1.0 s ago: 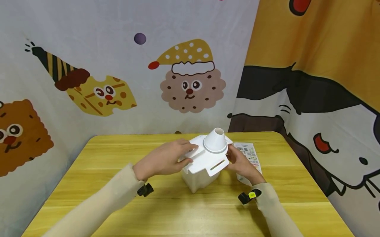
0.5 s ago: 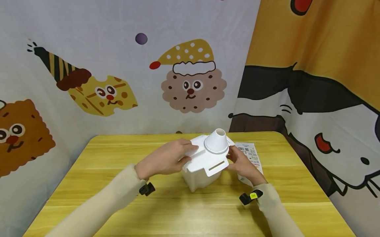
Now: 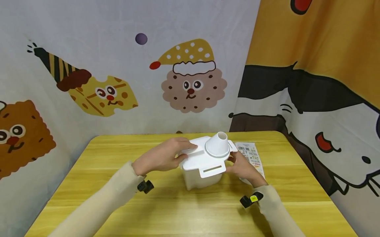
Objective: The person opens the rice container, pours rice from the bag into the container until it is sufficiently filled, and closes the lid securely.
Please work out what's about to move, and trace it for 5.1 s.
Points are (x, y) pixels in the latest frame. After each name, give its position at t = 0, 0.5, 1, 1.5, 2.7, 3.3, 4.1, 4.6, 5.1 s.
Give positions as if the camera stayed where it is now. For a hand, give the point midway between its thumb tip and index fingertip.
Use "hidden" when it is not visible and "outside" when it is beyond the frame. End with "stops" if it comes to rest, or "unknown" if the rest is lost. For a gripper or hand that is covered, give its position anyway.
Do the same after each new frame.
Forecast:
left hand: (193, 153) (192, 154) (190, 152) (188, 150) (185, 145) (186, 145) (192, 166) stops
right hand: (220, 157) (221, 158) (221, 161) (220, 163) (217, 165) (213, 165) stops

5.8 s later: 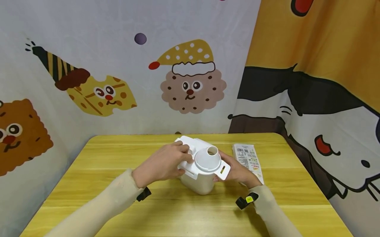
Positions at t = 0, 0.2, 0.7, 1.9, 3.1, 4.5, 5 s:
left hand: (188, 169) (188, 169) (188, 168) (190, 161) (188, 147) (188, 146) (191, 143)
right hand: (211, 165) (212, 165) (211, 165) (213, 164) (210, 168) (207, 169) (205, 170)

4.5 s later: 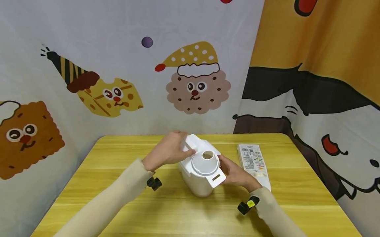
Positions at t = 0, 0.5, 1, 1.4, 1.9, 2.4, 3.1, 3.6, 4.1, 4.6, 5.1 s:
left hand: (193, 145) (197, 143) (196, 143) (192, 151) (192, 147) (194, 145) (190, 145) (194, 152) (199, 170) (198, 173) (197, 173)
right hand: (212, 168) (210, 169) (210, 168) (209, 167) (209, 167) (206, 169) (210, 162) (210, 160) stops

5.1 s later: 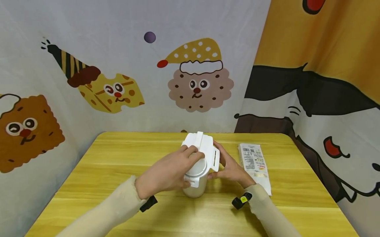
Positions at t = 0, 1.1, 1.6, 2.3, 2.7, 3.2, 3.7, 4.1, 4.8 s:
left hand: (197, 172) (201, 172) (200, 164) (195, 160) (194, 159) (190, 158) (187, 156) (186, 153) (185, 152)

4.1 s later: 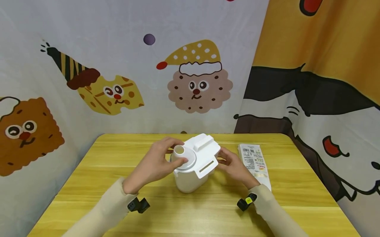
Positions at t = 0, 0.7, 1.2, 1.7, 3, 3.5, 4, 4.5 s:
left hand: (187, 154) (185, 152) (182, 150) (182, 147) (180, 140) (184, 147) (194, 165) (192, 172)
right hand: (213, 156) (214, 159) (215, 164) (214, 154) (211, 165) stops

